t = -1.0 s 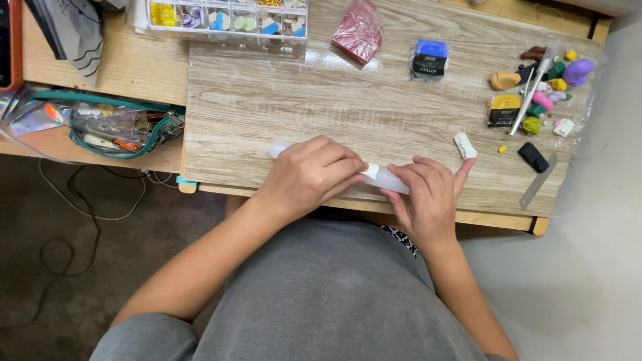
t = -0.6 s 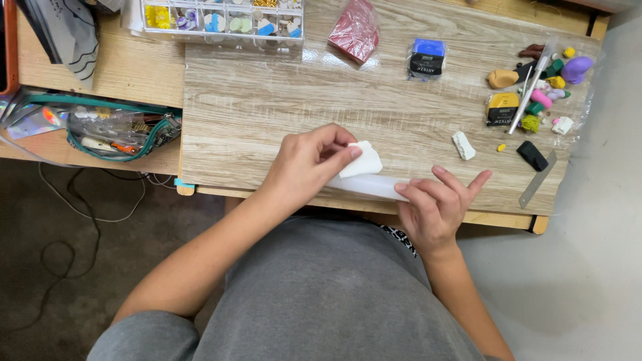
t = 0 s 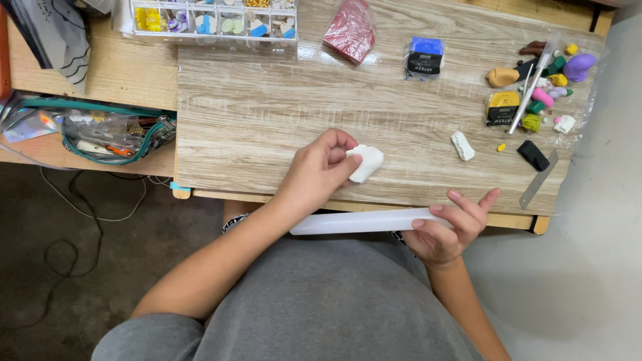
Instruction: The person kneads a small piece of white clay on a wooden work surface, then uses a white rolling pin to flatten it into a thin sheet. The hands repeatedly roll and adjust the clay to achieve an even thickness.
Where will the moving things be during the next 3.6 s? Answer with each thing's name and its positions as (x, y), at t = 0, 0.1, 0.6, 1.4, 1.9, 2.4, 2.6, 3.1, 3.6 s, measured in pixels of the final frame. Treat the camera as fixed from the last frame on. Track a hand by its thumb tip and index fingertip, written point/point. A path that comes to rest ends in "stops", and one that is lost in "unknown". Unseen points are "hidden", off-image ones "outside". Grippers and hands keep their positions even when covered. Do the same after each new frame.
white rolling pin: (373, 221) (365, 204) (331, 165) (327, 142) (327, 153) (353, 207) (395, 198) (426, 143) (426, 128)
flattened white clay piece: (365, 162) (344, 154) (321, 140) (321, 140) (321, 140) (330, 145) (331, 146) (333, 151) (326, 173)
left hand: (355, 159)/(352, 148) (328, 152)/(324, 144) (296, 132)/(284, 106) (307, 96)/(292, 43) (300, 121)/(289, 78) (327, 136)/(331, 120) (328, 128)/(328, 127) (333, 149)/(327, 144) (318, 169)/(316, 161)
right hand: (402, 207)/(418, 220) (401, 195)/(414, 201) (373, 177)/(381, 168) (379, 127)/(395, 88) (361, 164)/(379, 120) (379, 214)/(384, 196) (421, 215)/(437, 198) (442, 171)/(464, 156) (439, 168)/(444, 158)

